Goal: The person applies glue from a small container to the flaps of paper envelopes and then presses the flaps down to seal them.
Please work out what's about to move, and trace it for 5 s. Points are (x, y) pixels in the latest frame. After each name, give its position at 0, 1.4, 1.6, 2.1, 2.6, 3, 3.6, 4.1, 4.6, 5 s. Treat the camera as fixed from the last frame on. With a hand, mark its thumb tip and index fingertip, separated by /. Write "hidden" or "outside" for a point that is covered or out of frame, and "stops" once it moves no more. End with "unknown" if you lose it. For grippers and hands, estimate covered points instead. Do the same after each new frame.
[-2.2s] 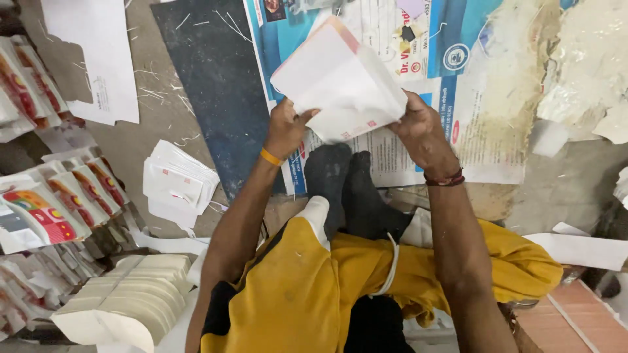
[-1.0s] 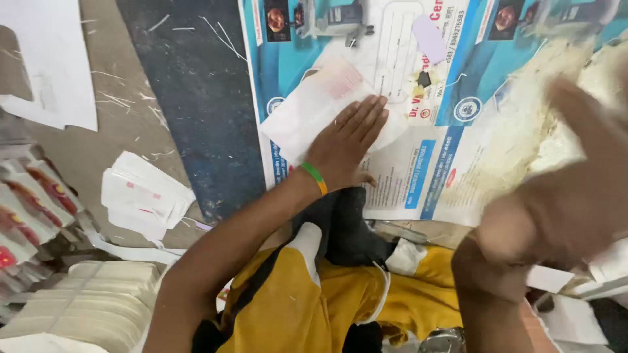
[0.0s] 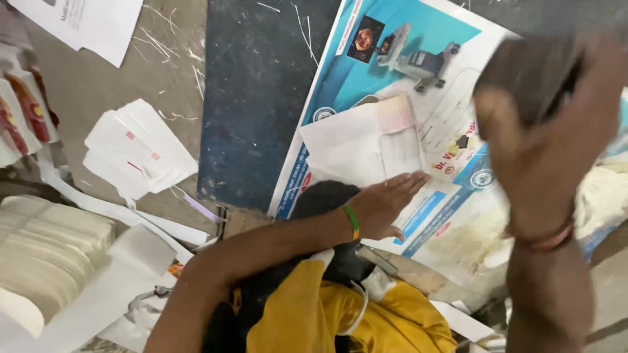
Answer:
stack of printed envelope blanks: (361, 145) (446, 144) (456, 186) (399, 209) (442, 156) (465, 188) (454, 182) (451, 190) (438, 182) (406, 173)
left hand: (400, 231)/(420, 171) (419, 113)/(435, 84) (412, 191)/(444, 181) (388, 229)/(400, 227) (412, 160)/(414, 138) (434, 183)/(449, 162) (444, 152)/(447, 134) (417, 176)/(429, 155) (416, 173)/(426, 158) (384, 133)/(392, 116)

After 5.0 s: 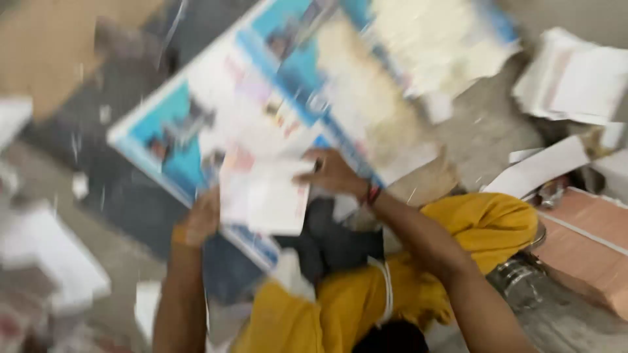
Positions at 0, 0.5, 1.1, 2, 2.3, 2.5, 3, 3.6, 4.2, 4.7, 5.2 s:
stack of printed envelope blanks: (265, 191) (265, 197) (280, 175) (263, 195) (254, 154) (253, 143) (256, 155) (267, 146) (277, 147) (287, 147) (265, 165)
white glue sponge: (439, 106) (439, 106) (439, 106) (439, 106) (439, 106) (439, 106) (439, 106) (439, 106) (439, 106) (439, 106) (417, 106)
left hand: (234, 190)/(232, 175) (245, 206)/(236, 190) (253, 195)/(256, 177) (311, 205)/(305, 160) (309, 193)/(301, 152) (309, 191)/(301, 151) (309, 191)/(301, 149) (311, 190)/(307, 146) (308, 189)/(297, 143) (307, 199)/(301, 141) (320, 195)/(312, 148)
right hand: (298, 179)/(300, 165) (290, 181)/(301, 171) (292, 172)/(295, 152) (314, 128)/(323, 129) (312, 142)/(321, 143) (313, 143)/(322, 139) (313, 130)/(322, 129) (322, 146)/(340, 153) (321, 144)/(327, 148) (297, 163)/(305, 167) (415, 119)/(433, 96)

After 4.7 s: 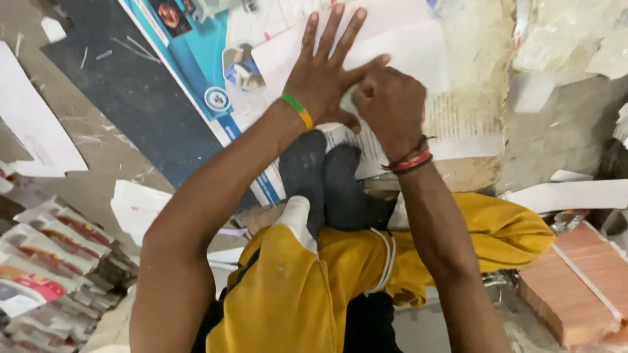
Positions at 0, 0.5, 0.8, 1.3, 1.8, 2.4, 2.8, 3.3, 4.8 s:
stack of printed envelope blanks: (363, 51) (324, 61) (330, 61) (346, 66) (331, 63) (335, 58) (339, 65) (345, 72) (328, 70)
white glue sponge: (533, 91) (554, 76) (534, 64) (573, 96) (390, 81) (463, 69) (399, 89) (374, 99) (432, 62)
left hand: (353, 130)/(385, 51) (371, 133)/(396, 69) (377, 128)/(395, 73) (366, 139)/(350, 71) (351, 128)/(332, 53) (349, 128)/(333, 49) (351, 126)/(328, 45) (355, 130)/(330, 50) (343, 126)/(310, 42)
right hand: (366, 80)/(374, 91) (531, 89)/(577, 69) (534, 82)/(570, 55) (552, 109)/(562, 71) (399, 92)/(433, 57) (430, 84)/(464, 56) (389, 100)/(418, 75) (368, 118)/(388, 89) (417, 83)/(446, 51)

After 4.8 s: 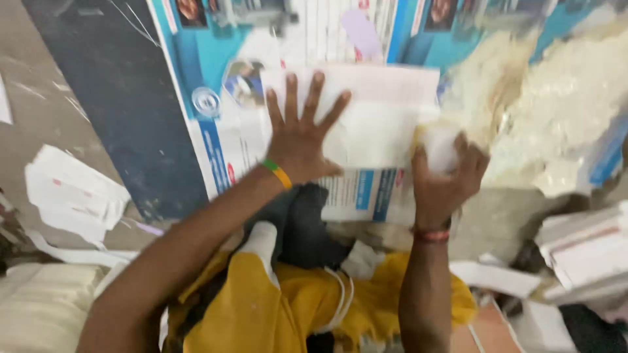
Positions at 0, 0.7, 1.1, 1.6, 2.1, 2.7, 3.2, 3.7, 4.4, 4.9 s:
stack of printed envelope blanks: (355, 116) (355, 120) (362, 104) (384, 101) (414, 103) (414, 103) (414, 103) (414, 103) (407, 144) (417, 138)
white envelope blank with red stamp: hidden hidden hidden hidden (328, 114) (276, 122) (116, 29) (192, 90) stops
white glue sponge: (439, 147) (462, 183) (431, 157) (508, 170) stops
left hand: (337, 166)/(344, 81) (334, 164)/(340, 84) (333, 163)/(339, 73) (347, 73)/(349, 58) (321, 95)/(334, 75) (219, 107)/(221, 91) (74, 59)/(65, 39) (355, 130)/(384, 114) (342, 135)/(361, 112) (348, 141)/(368, 121)
right hand: (416, 156)/(451, 142) (408, 149)/(448, 145) (408, 156)/(445, 152) (465, 169)/(485, 166) (289, 157)/(304, 138) (320, 130)/(334, 133) (309, 146)/(318, 150) (411, 169)/(413, 163) (383, 157)/(390, 145) (369, 155)/(384, 148)

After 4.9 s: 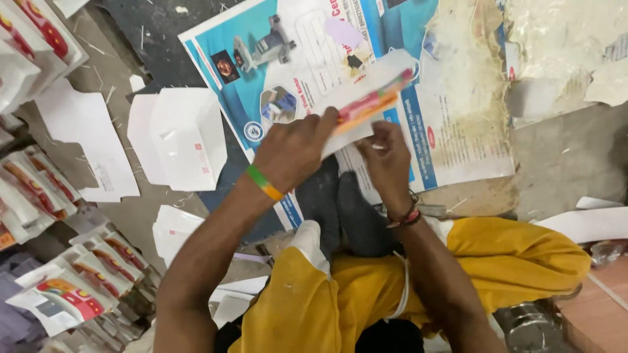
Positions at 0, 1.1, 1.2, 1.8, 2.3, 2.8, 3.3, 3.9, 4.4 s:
stack of printed envelope blanks: (365, 103) (335, 117) (314, 118) (324, 131) (310, 132) (319, 122) (317, 125) (323, 117) (318, 130)
left hand: (319, 132)/(325, 110) (294, 129)/(294, 110) (292, 126)/(293, 105) (301, 103)/(319, 91) (296, 145)/(305, 130) (292, 136)/(296, 119) (296, 135)/(298, 118) (295, 135)/(304, 120) (288, 134)/(296, 118)
right hand: (357, 137)/(369, 127) (343, 135)/(364, 118) (345, 134)/(365, 118) (367, 157)/(365, 158) (366, 143)/(362, 147) (374, 149)/(383, 127) (373, 151)/(371, 130) (376, 139)/(382, 128) (375, 148)/(378, 135)

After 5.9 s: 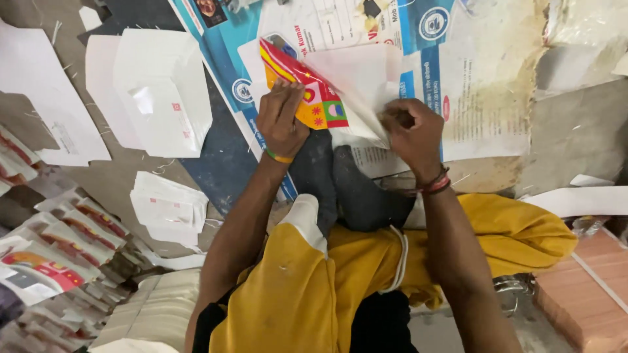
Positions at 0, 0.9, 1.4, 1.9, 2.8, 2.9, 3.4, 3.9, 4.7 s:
stack of printed envelope blanks: (336, 90) (331, 95) (336, 92) (326, 89) (327, 77) (326, 91) (323, 91) (328, 81) (325, 87)
left hand: (292, 107)/(299, 90) (292, 107)/(299, 90) (286, 115)/(293, 98) (285, 115)/(291, 100) (293, 109)/(289, 100) (290, 105)/(287, 96) (293, 103)/(284, 96) stops
right hand: (378, 120)/(388, 102) (380, 122)/(381, 113) (374, 121)/(381, 100) (367, 125)/(375, 107) (364, 121)/(374, 98) (364, 122)/(373, 99) (359, 115)/(370, 99) (362, 113)/(370, 97) (357, 121)/(365, 105)

